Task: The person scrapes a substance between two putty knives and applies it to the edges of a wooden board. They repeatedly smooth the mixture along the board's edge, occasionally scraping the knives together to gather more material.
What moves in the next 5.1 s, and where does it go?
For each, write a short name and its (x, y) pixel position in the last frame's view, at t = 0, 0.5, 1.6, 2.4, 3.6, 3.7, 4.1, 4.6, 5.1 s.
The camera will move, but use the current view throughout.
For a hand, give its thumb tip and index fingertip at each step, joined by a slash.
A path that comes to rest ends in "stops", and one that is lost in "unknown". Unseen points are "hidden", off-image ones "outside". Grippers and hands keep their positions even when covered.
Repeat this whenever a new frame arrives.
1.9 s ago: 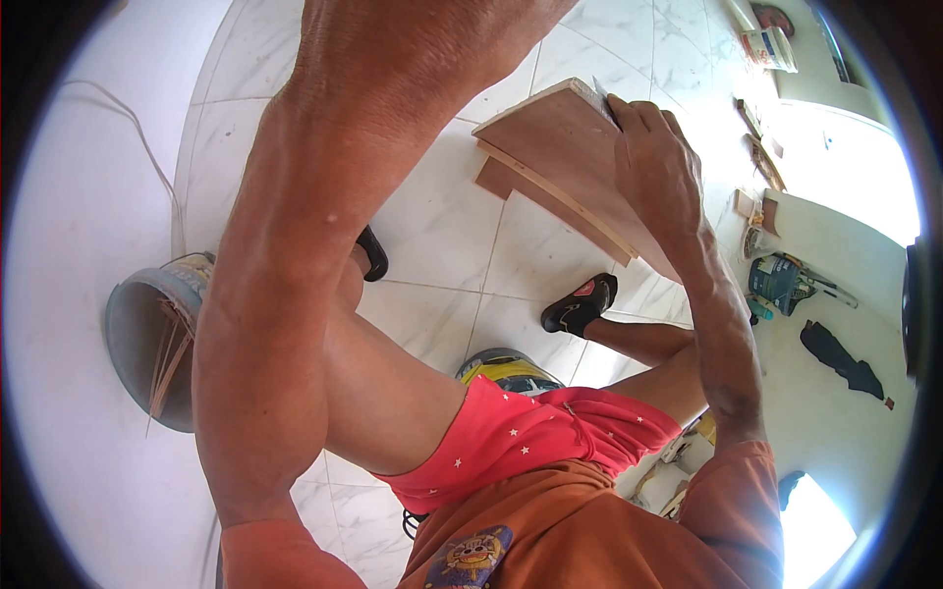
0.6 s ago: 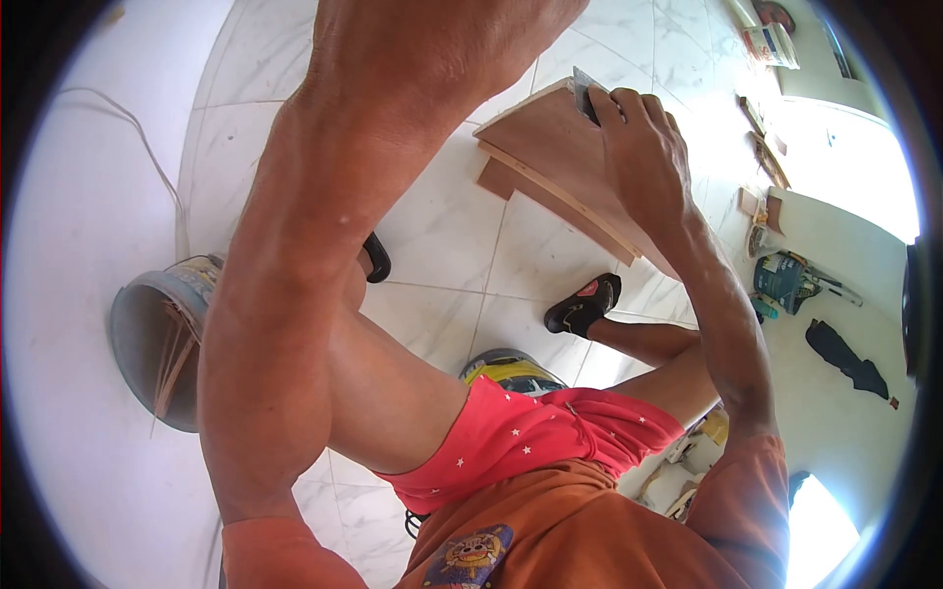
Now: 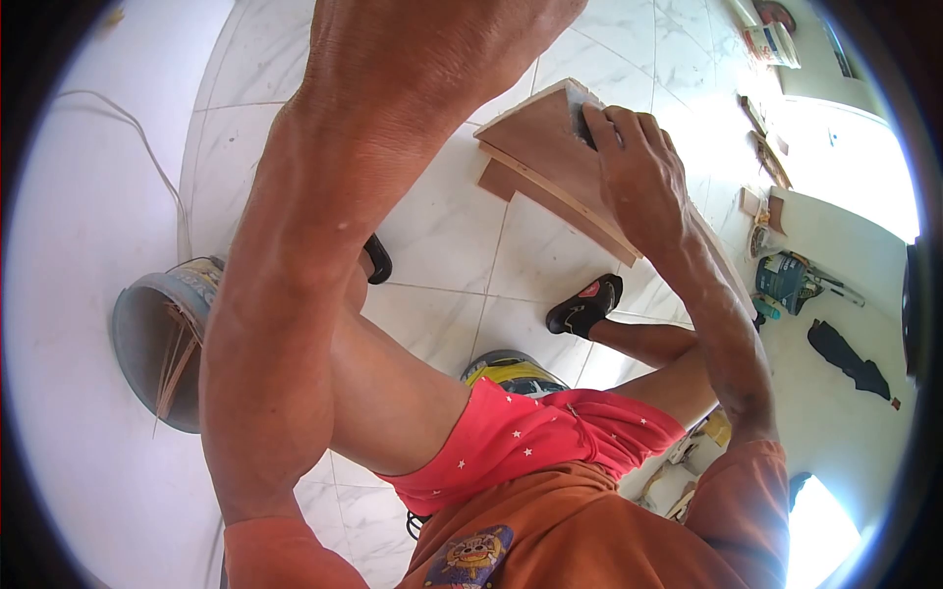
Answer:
small putty knife with black grip: (585, 116) (575, 127) (561, 148) (595, 146) (589, 133) (594, 135) (577, 132) (585, 45) (562, 59)
wide putty-stained metal putty knife: hidden hidden (557, 15) outside outside outside outside hidden hidden
right hand: (606, 150)/(595, 112) (576, 166)/(586, 113) (531, 171)/(545, 127) (560, 156)/(586, 123) (554, 146)/(576, 110) (557, 140)/(583, 107) (547, 155)/(561, 116) (625, 37)/(595, 35) (578, 43)/(556, 48)

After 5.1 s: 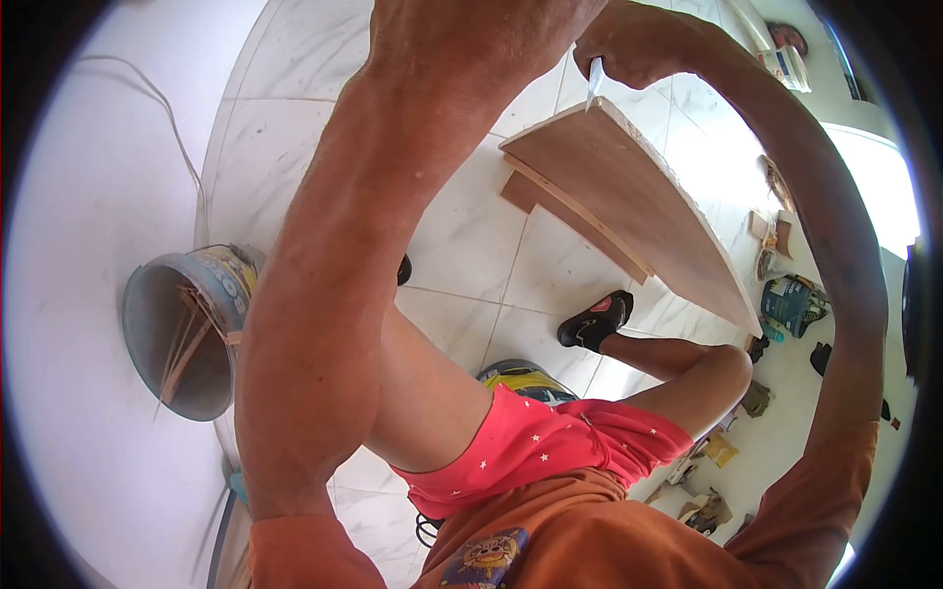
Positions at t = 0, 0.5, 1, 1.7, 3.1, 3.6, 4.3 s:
small putty knife with black grip: (595, 78) (612, 68) (624, 95) (651, 98) (641, 108) (681, 120) (669, 150)
right hand: (611, 64)/(590, 67) (638, 66)/(615, 69) (667, 101)/(632, 91) (675, 126)/(648, 104) (652, 98)/(649, 104) (700, 119)/(691, 107) (681, 164)/(677, 154)

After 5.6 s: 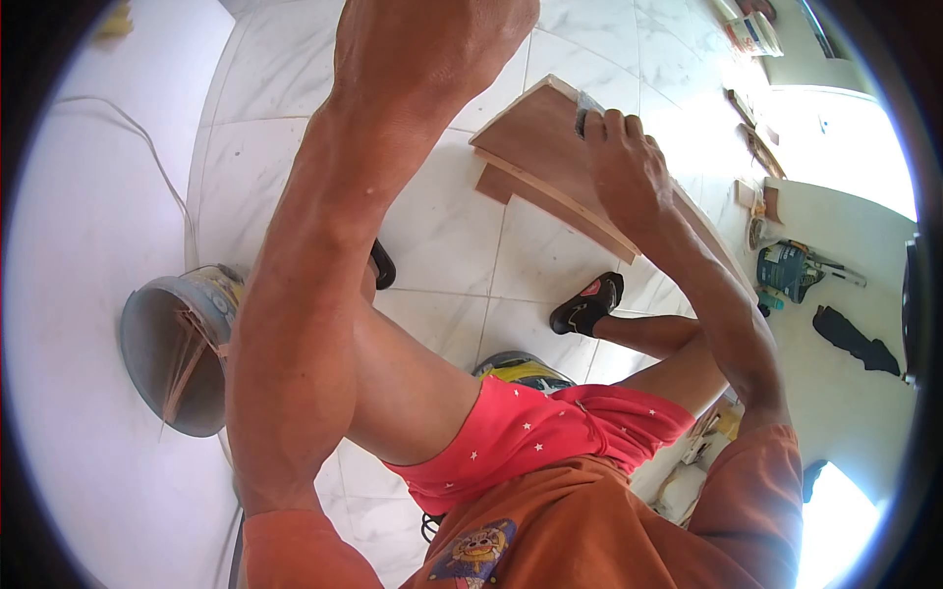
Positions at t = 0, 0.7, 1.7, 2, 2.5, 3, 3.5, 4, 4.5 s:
small putty knife with black grip: (588, 115) (596, 118) (660, 128) (653, 117) (621, 111) (598, 125) (602, 125) (591, 118) (606, 153)
wide putty-stained metal putty knife: hidden hidden hidden hidden hidden hidden hidden (558, 12) (589, 32)
right hand: (599, 155)/(598, 125) (603, 157)/(604, 129) (658, 107)/(659, 107) (646, 97)/(644, 101) (637, 115)/(631, 107) (612, 161)/(607, 135) (612, 162)/(611, 135) (596, 156)/(596, 127) (570, 156)/(580, 134)

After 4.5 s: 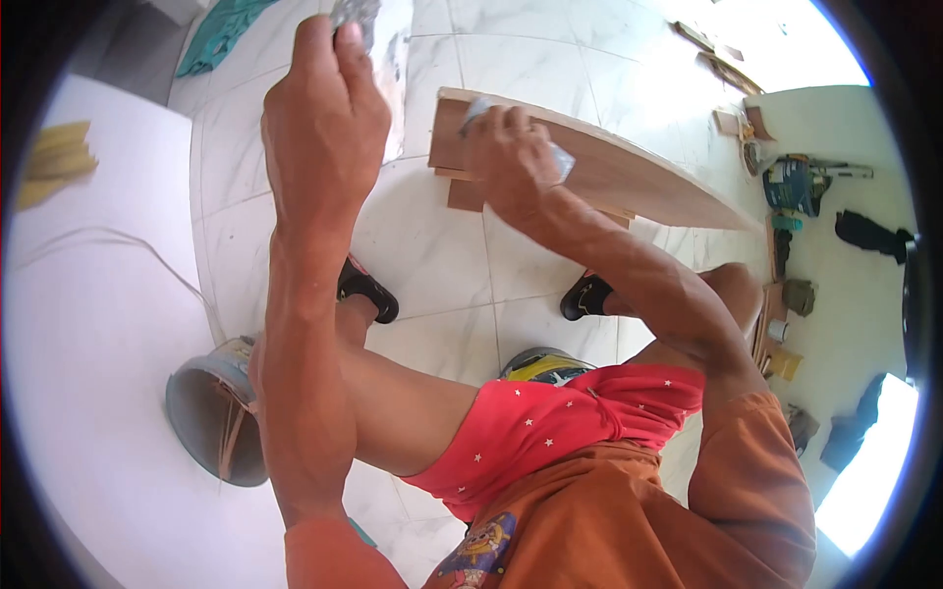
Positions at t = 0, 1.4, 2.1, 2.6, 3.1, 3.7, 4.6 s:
small putty knife with black grip: (516, 140) (677, 175) (579, 147) (592, 145) (557, 127) (536, 130) (555, 141)
wide putty-stained metal putty knife: (383, 62) (515, 41) (500, 44) (491, 45) stops
left hand: (355, 31)/(344, 43) outside/(490, 1) outside outside outside stops
right hand: (481, 157)/(485, 133) (680, 200)/(684, 177) (580, 172)/(587, 137) (592, 170)/(601, 138) (562, 158)/(571, 122) (537, 160)/(545, 123) (550, 167)/(555, 123)

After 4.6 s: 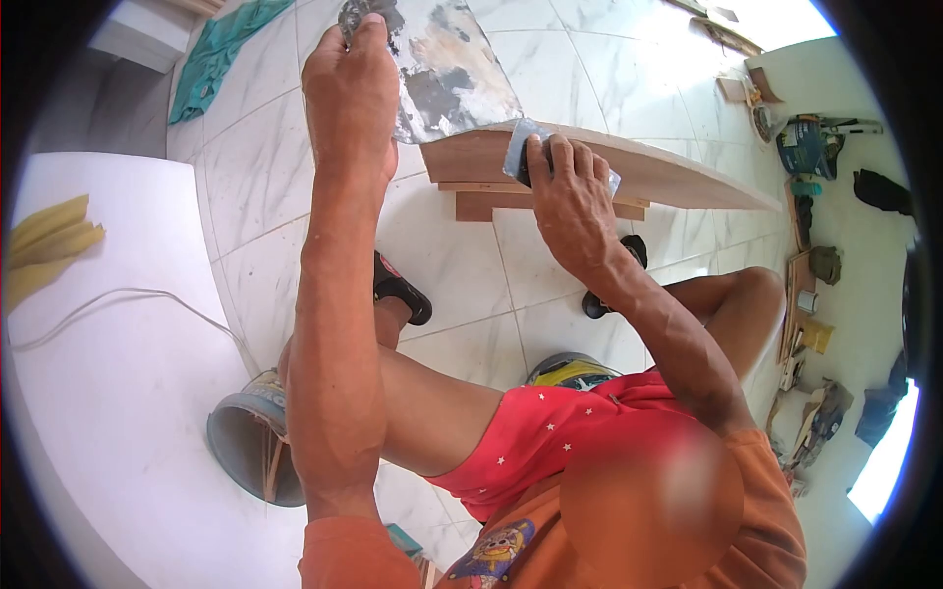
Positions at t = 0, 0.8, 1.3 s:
left hand: (370, 21)/(385, 22) (370, 25)/(383, 26) (363, 25)/(385, 46)
right hand: (541, 187)/(540, 138) (554, 196)/(566, 149) (541, 190)/(547, 144)

